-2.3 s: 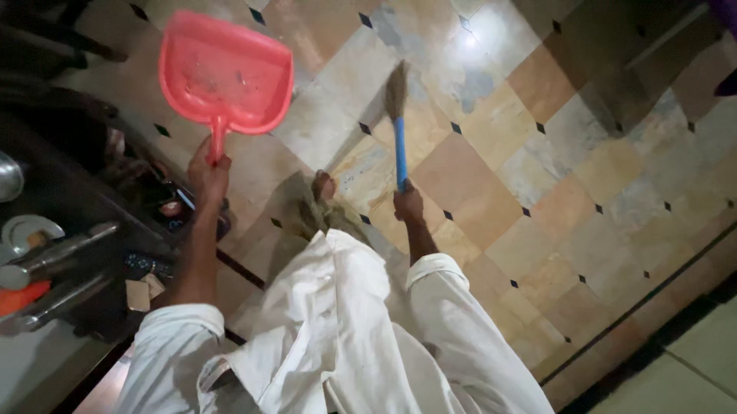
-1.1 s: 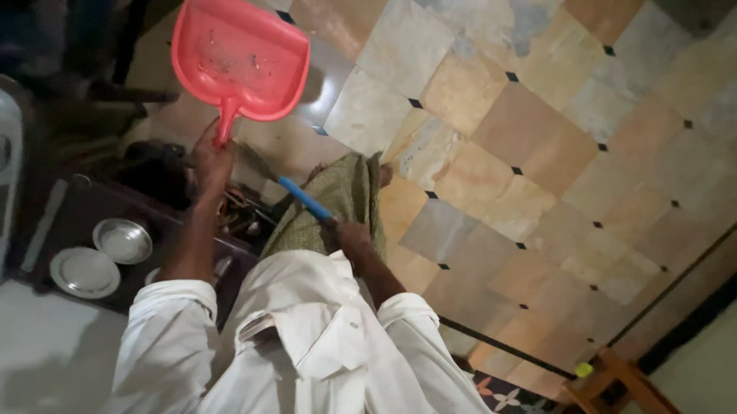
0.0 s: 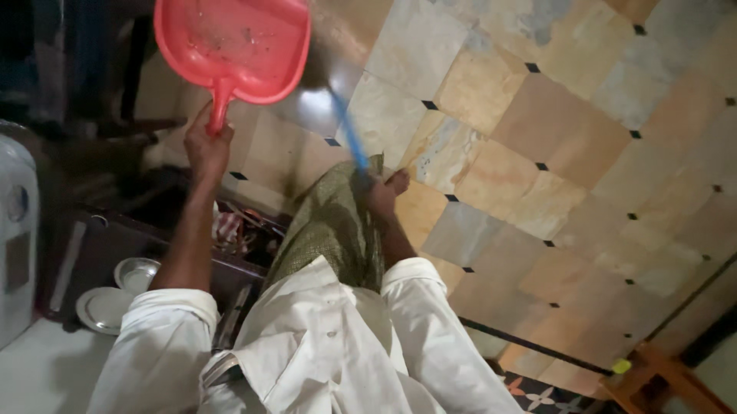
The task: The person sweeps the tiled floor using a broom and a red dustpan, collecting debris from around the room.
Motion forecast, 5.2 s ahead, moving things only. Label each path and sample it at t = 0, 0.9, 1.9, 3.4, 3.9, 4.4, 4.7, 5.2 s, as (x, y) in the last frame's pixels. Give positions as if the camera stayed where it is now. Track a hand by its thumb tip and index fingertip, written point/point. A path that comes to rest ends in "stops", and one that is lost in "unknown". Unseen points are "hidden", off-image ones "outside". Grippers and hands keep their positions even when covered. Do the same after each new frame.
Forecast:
red plastic dustpan: (231, 48) (223, 41) (239, 11) outside outside outside outside outside
grass broom with blue handle: (341, 115) (372, 32) outside outside outside outside outside outside
left hand: (229, 127)/(218, 100) (237, 134)/(223, 111) (267, 105)/(249, 84) outside outside outside outside outside
right hand: (359, 187)/(362, 184) (384, 116)/(387, 108) (410, 57)/(412, 44) outside outside outside outside outside

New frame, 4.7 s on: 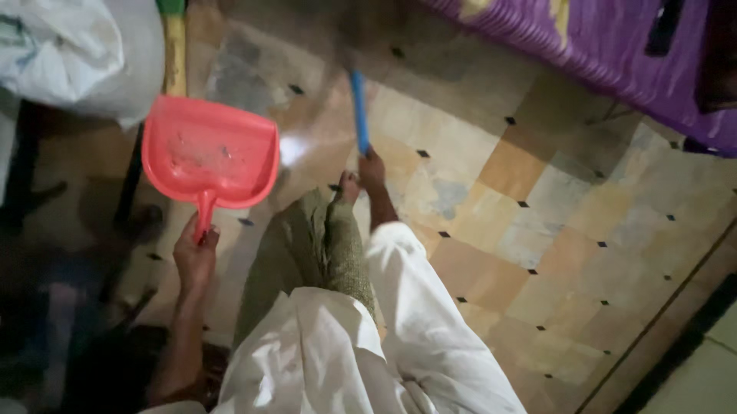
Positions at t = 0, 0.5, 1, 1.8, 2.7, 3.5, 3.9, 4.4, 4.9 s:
red plastic dustpan: (211, 155) (262, 101) (276, 112) (331, 101) (363, 146) (369, 141) (378, 150) (382, 147) (399, 154)
grass broom with blue handle: (356, 83) (398, 55) (469, 117) (424, 186) (426, 214) (441, 159) (479, 165) (405, 236) (495, 202)
left hand: (215, 233)/(203, 213) (259, 182)/(249, 162) (268, 187)/(258, 166) (286, 165)/(287, 140) (340, 205)/(339, 185) (344, 202)/(343, 183) (355, 209)/(355, 189) (354, 206)/(353, 186) (366, 208)/(367, 188)
right hand: (361, 153)/(363, 138) (382, 141)/(395, 126) (443, 167)/(452, 158) (406, 264)/(424, 257) (440, 294)/(447, 275) (436, 251)/(443, 235) (463, 230)/(468, 220) (421, 320)/(424, 300) (467, 284)/(480, 272)

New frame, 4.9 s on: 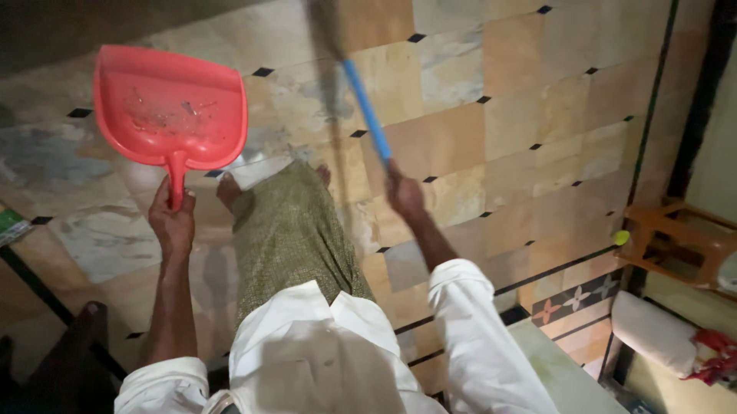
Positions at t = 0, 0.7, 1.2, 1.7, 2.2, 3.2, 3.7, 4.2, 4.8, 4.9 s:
red plastic dustpan: (172, 110) (214, 103) (234, 74) (240, 65) (238, 35) (215, 12) outside (332, 3) (344, 30) (350, 31)
grass broom with blue handle: (350, 71) (396, 26) (370, 133) (375, 44) outside outside (356, 70) (473, 47) (494, 85) (495, 79)
left hand: (190, 193)/(175, 172) (227, 185)/(210, 164) (239, 161)/(222, 138) (240, 153)/(226, 131) (235, 125)/(221, 103) (219, 103)/(205, 81) (252, 76)/(241, 50) (305, 83)/(299, 56) (321, 107)/(310, 81) (326, 109)/(316, 84)
right hand: (388, 179)/(390, 157) (400, 111)/(407, 96) (420, 202)/(416, 183) (391, 153)/(396, 136) (379, 92)/(384, 78) (418, 57)/(426, 42) (392, 163)/(391, 146) (454, 150)/(467, 134) (490, 166)/(497, 152) (485, 168)/(491, 155)

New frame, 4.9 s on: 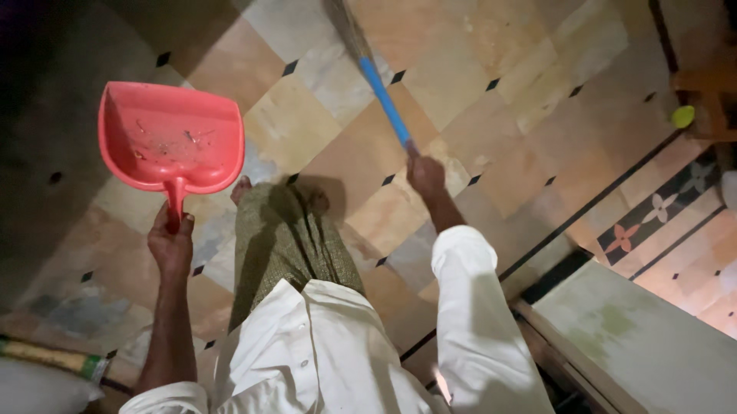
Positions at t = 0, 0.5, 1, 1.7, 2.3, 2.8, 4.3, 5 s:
red plastic dustpan: (172, 140) (208, 128) (223, 111) (255, 74) (278, 46) (291, 19) (311, 139) (319, 193)
grass broom with blue handle: (368, 69) (393, 157) (415, 162) (414, 89) (428, 103) (414, 136) (507, 60) (439, 52)
left hand: (190, 217)/(171, 200) (215, 206)/(200, 187) (222, 194)/(209, 173) (236, 153)/(228, 130) (250, 124)/(246, 98) (268, 99)/(263, 77) (341, 207)/(327, 193) (352, 249)/(334, 238)
right hand: (408, 161)/(410, 142) (454, 228)/(443, 203) (398, 250)/(401, 242) (375, 164)/(380, 152) (392, 142)/(400, 142) (435, 239)/(445, 215) (549, 150)/(554, 129) (480, 117)/(478, 96)

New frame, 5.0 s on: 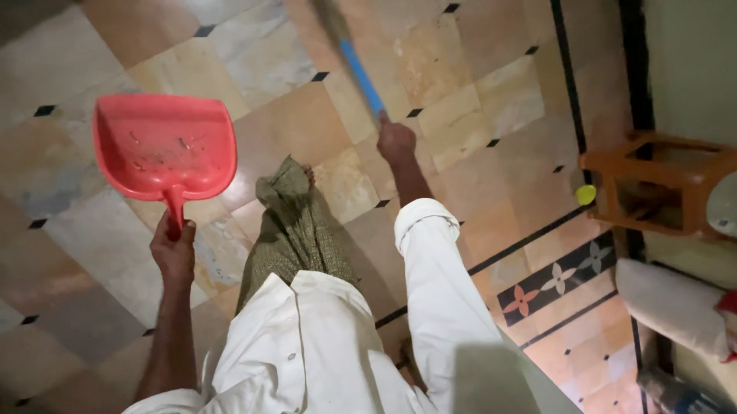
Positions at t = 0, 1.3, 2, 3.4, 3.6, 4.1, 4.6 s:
red plastic dustpan: (166, 149) (240, 223) (272, 247) (298, 243) (301, 230) (310, 197) (319, 202)
grass broom with blue handle: (349, 52) (406, 237) (438, 265) (515, 234) (502, 239) (473, 171) (450, 157)
left hand: (192, 224)/(174, 207) (259, 288)/(246, 272) (292, 307)/(278, 294) (310, 305)/(298, 291) (308, 295)/(295, 280) (314, 265)/(302, 248) (334, 268)/(319, 252)
right hand: (383, 130)/(383, 109) (467, 291)/(456, 270) (494, 320)/(488, 299) (491, 274)/(490, 272) (480, 258)/(480, 263) (481, 269)/(492, 251) (498, 214)/(493, 197)

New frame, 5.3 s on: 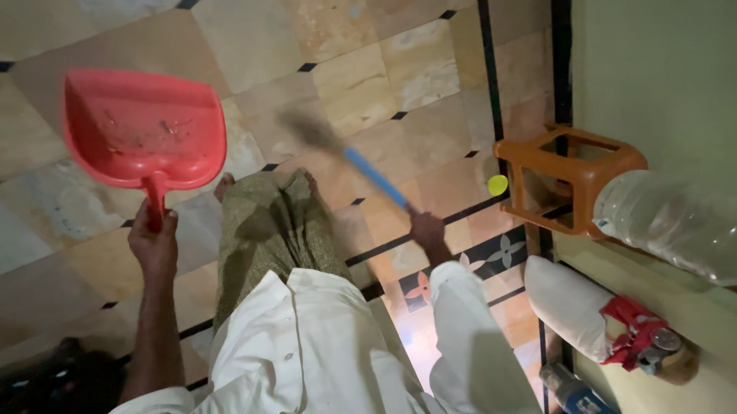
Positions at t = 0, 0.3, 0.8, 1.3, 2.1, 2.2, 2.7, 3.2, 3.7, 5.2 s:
red plastic dustpan: (146, 131) (145, 133) (130, 140) (99, 110) (48, 72) (44, 75) (13, 66) outside outside outside
grass broom with blue handle: (351, 156) (354, 85) (273, 66) (223, 43) outside outside outside outside outside outside
left hand: (173, 214)/(153, 196) (176, 214)/(156, 197) (172, 219)/(150, 204) (142, 188)/(121, 173) (92, 158)/(71, 142) (89, 159)/(68, 143) (67, 151)/(43, 137) (42, 120)/(18, 109) outside outside
right hand: (412, 219)/(405, 200) (384, 187)/(390, 166) (325, 136)/(323, 119) (292, 160)/(295, 136) (259, 103)/(267, 77) (214, 98)/(207, 63) (287, 24)/(292, 7) (107, 12)/outside outside outside

